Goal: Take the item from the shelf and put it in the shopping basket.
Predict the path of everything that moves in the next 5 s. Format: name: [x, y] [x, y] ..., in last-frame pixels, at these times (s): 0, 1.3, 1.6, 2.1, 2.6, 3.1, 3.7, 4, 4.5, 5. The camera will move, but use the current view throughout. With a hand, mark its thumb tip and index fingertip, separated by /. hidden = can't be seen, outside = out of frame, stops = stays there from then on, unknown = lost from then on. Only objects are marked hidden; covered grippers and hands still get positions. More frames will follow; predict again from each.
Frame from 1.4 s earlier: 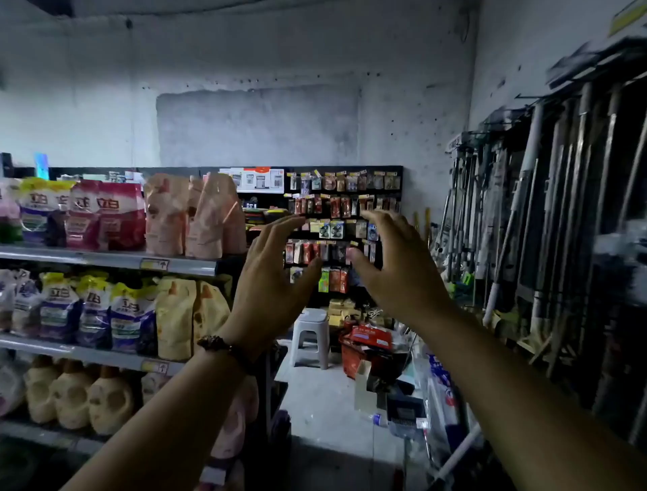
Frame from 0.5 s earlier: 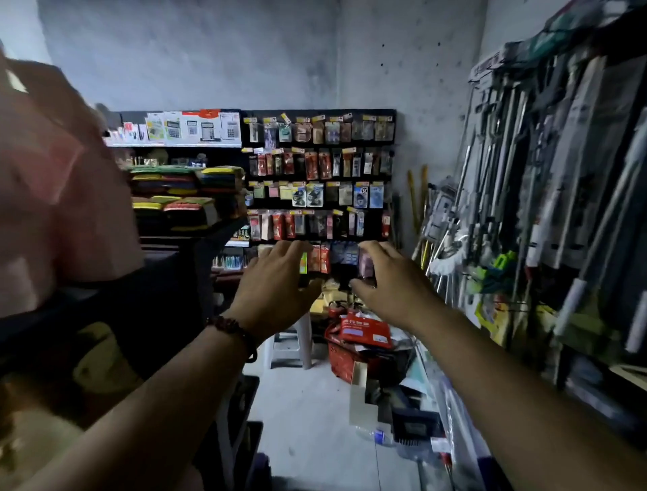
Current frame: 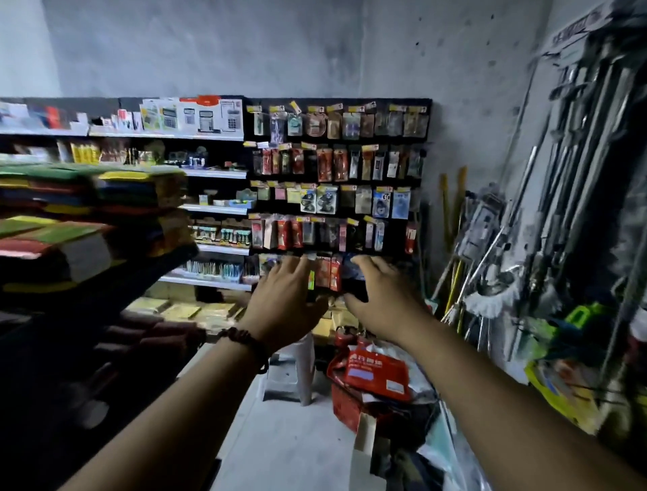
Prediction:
left hand: [330, 298]/[321, 263] [236, 213]/[227, 205] [195, 217]/[184, 209] [141, 209]/[129, 202] [113, 212]/[102, 206] [76, 218]/[66, 214] [41, 240]/[35, 239] [42, 251]/[37, 251] [59, 279]/[54, 280] [70, 317]/[62, 319]
right hand: [343, 293]/[351, 259] [248, 212]/[246, 202] [204, 217]/[199, 208] [155, 212]/[151, 203] [116, 215]/[111, 206] [81, 222]/[75, 216] [56, 240]/[58, 236] [58, 252]/[58, 249] [65, 277]/[65, 276] [67, 315]/[71, 312]

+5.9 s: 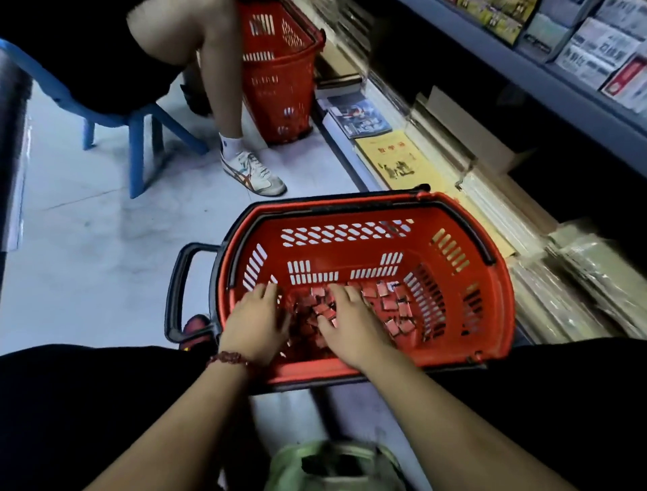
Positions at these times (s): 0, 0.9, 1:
left hand: [290, 311]/[277, 288] [289, 349]/[288, 307] [284, 338]/[287, 305]
right hand: [322, 313]/[328, 286] [348, 346]/[349, 296] [355, 351]/[356, 299]

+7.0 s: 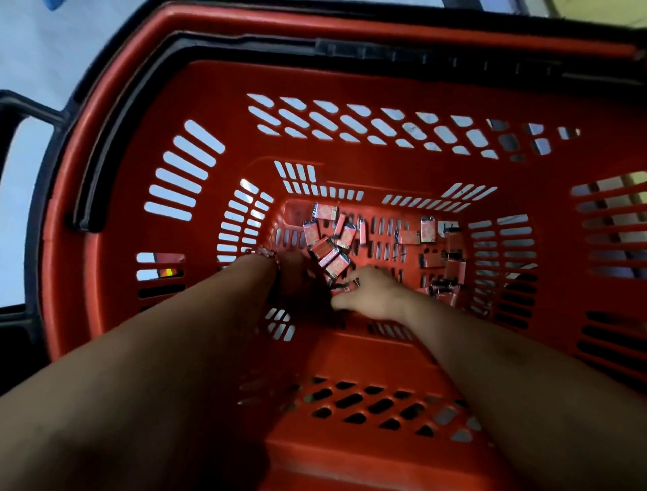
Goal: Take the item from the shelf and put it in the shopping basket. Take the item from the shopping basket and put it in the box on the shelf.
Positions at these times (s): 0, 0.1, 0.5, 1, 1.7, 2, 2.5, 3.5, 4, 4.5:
handful of small red erasers: [349, 286] [355, 274] [401, 230] hidden hidden hidden hidden hidden hidden hidden
handful of small red erasers: hidden [317, 277] [346, 225] outside hidden hidden hidden hidden hidden hidden
right hand: [328, 301]/[339, 291] [334, 290]/[347, 274] [378, 248]/[398, 243] unknown

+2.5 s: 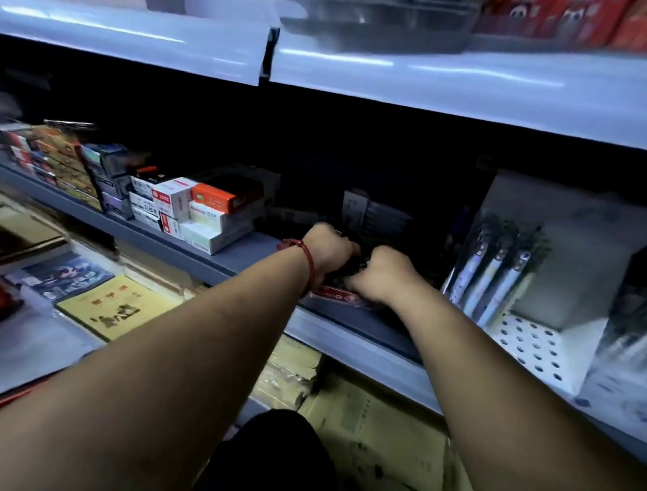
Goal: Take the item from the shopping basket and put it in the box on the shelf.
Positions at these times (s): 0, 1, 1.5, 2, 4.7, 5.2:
handful of small red erasers: [356, 251] [307, 263] [307, 263] hidden hidden hidden
handful of small red erasers: [335, 253] [295, 265] [295, 265] hidden hidden hidden
left hand: [359, 255]/[356, 253] [285, 243]/[297, 228] [136, 285]/[138, 264] outside unknown
right hand: [338, 277]/[356, 273] [323, 252]/[331, 234] [140, 284]/[146, 249] outside/[20, 399] outside outside

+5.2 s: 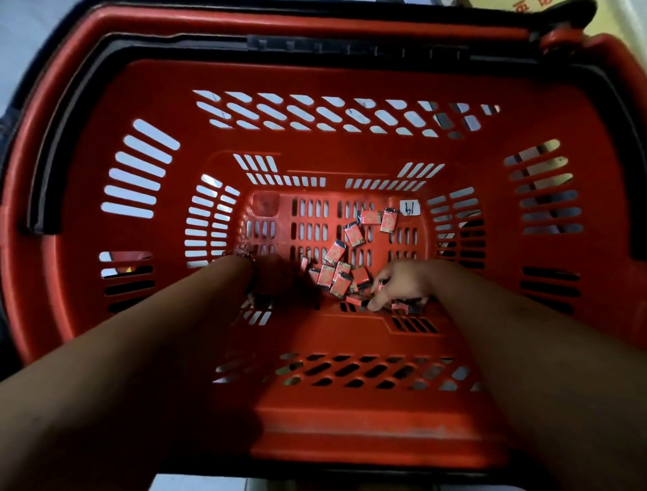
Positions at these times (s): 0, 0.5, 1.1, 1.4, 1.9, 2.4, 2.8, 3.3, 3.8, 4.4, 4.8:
handful of small red erasers: [384, 291] [385, 283] [382, 246] [385, 249] [384, 250] [383, 250] [377, 255] [357, 268] [357, 267] [369, 251] [402, 219]
handful of small red erasers: hidden [295, 264] [277, 225] [268, 235] [278, 251] [283, 257] [282, 265] [312, 269] [304, 272] [297, 257] [315, 211]
right hand: [368, 307]/[371, 291] [378, 303]/[379, 293] [362, 260]/[367, 249] [365, 265]/[374, 248] [366, 267]/[373, 255] [364, 266]/[370, 255] [359, 272]/[366, 261] [342, 282]/[356, 245] [350, 282]/[352, 254] [360, 261]/[365, 233] [382, 228]/[387, 194]

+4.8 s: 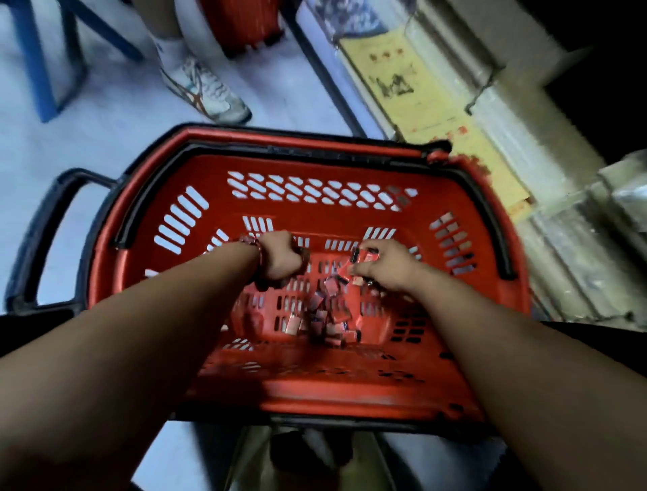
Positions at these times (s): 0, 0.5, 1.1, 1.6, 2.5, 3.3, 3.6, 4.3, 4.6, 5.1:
handful of small red erasers: [362, 263] outside hidden hidden hidden hidden hidden hidden hidden hidden
handful of small red erasers: [300, 259] [497, 142] hidden hidden outside outside hidden hidden hidden hidden
left hand: [302, 258]/[292, 277] [523, 154]/[470, 183] unknown
right hand: [349, 272]/[354, 249] [642, 178]/outside unknown

